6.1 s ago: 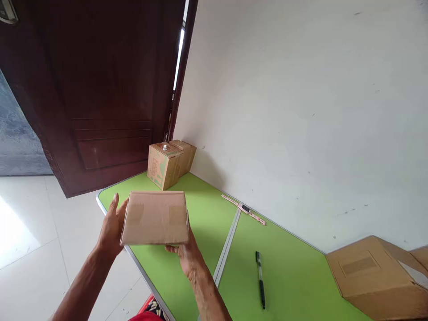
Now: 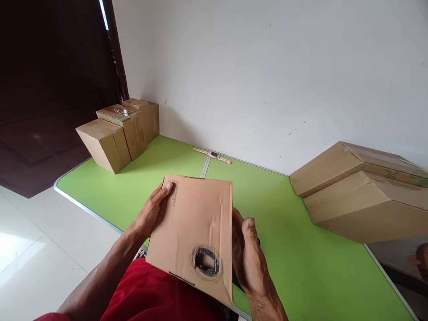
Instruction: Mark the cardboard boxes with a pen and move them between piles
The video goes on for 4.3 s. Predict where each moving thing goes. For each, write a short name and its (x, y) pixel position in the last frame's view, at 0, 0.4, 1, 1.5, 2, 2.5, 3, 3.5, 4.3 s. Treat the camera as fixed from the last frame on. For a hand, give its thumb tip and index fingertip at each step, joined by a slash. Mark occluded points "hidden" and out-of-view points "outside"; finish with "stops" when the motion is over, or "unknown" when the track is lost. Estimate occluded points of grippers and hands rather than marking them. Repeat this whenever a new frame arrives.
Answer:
cardboard box with white label and round hole: (193, 234) (197, 212) (197, 284) (176, 284) (176, 277) (175, 282) (175, 282) (177, 281) (175, 268)
black and clear pen: (229, 200) (229, 200) (229, 200) (229, 200) (224, 199) (235, 265) (221, 259) (240, 239) (228, 196)
left hand: (173, 182)/(180, 182) (157, 197)/(163, 192) (199, 240)/(198, 207) (182, 234)/(182, 206) (170, 257)/(170, 205) (170, 264)/(169, 205) (173, 265)/(172, 205) (173, 264)/(171, 207) (166, 248)/(163, 206)
right hand: (240, 217)/(218, 203) (221, 223)/(227, 209) (205, 241)/(195, 225) (192, 239)/(191, 240) (219, 199)/(223, 207) (198, 239)/(195, 236) (186, 244)/(183, 242) (202, 229)/(199, 235) (229, 211)/(237, 214)

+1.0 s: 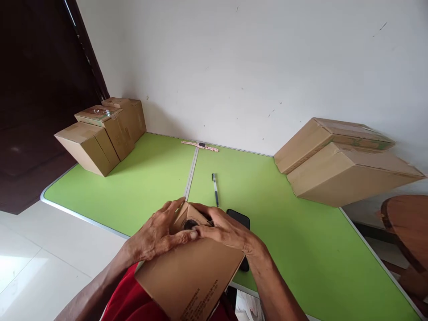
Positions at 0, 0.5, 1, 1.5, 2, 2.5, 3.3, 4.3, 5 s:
cardboard box with white label and round hole: (191, 267) (173, 271) (172, 265) (171, 270) (172, 270) (173, 268) (172, 257) (177, 264) (173, 262)
black and clear pen: (215, 190) (215, 190) (214, 187) (221, 242) (209, 240) (226, 219) (218, 183) (223, 187) (223, 187)
black smartphone: (239, 227) (239, 227) (239, 227) (239, 227) (239, 227) (239, 227) (239, 227) (259, 254) (184, 271)
left hand: (190, 227)/(187, 197) (174, 225)/(173, 198) (165, 247)/(161, 200) (166, 254)/(161, 199) (168, 254)/(163, 200) (169, 254)/(163, 201) (161, 240)/(156, 202) (168, 236)/(161, 200) (167, 246)/(166, 204)
right hand: (195, 227)/(185, 214) (185, 228)/(185, 229) (210, 188)/(214, 194) (187, 226)/(184, 223) (178, 232)/(174, 231) (191, 216)/(190, 223) (220, 198)/(228, 200) (267, 266)/(248, 245) (203, 254)/(171, 263)

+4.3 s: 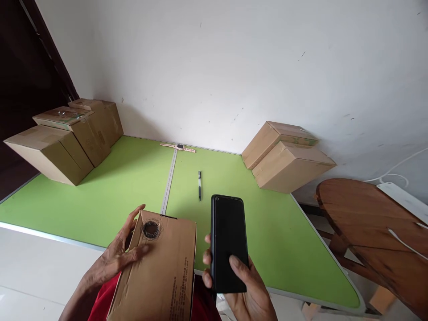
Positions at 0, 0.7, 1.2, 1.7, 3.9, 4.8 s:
cardboard box with white label and round hole: (158, 267) (157, 266) (146, 274) (164, 270) (136, 203) (55, 180)
black smartphone: (229, 243) (161, 273) (177, 265) hidden hidden hidden
left hand: (148, 240)/(141, 205) (146, 251)/(145, 208) (149, 246)/(145, 209) (152, 242)/(144, 209) (88, 216)/(104, 204) (51, 185)/(36, 183)
right hand: (235, 253)/(220, 237) (181, 252)/(150, 267) (201, 247)/(165, 255) unknown

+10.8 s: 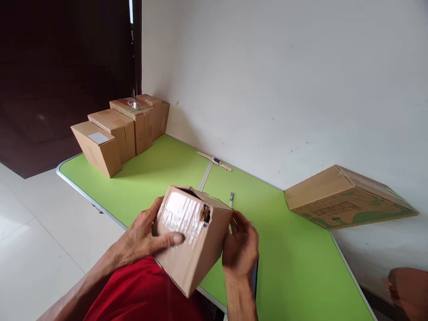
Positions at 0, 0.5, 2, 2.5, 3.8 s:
cardboard box with torn corner: (192, 236) (204, 249) (226, 264) (219, 259) (221, 253)
black and clear pen: (231, 200) (231, 200) (231, 200) (233, 203) (352, 314)
left hand: (184, 232)/(176, 208) (214, 221)/(203, 200) (227, 248)/(226, 223) (219, 237)/(221, 219) (225, 230)/(223, 212)
right hand: (248, 219)/(234, 213) (232, 206)/(224, 197) (273, 270)/(261, 242) (230, 211)/(232, 214) (278, 262)/(272, 263)

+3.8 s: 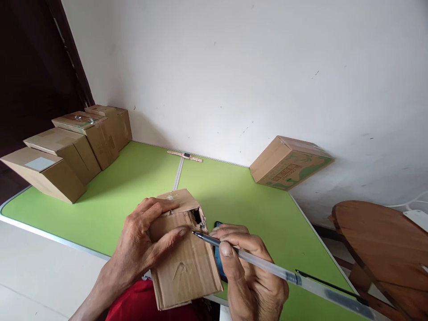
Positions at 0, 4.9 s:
cardboard box with torn corner: (182, 251) (126, 203)
left hand: (184, 226)/(182, 209) (70, 228)/(88, 206)
right hand: (226, 242)/(221, 245) (128, 228)/(147, 202)

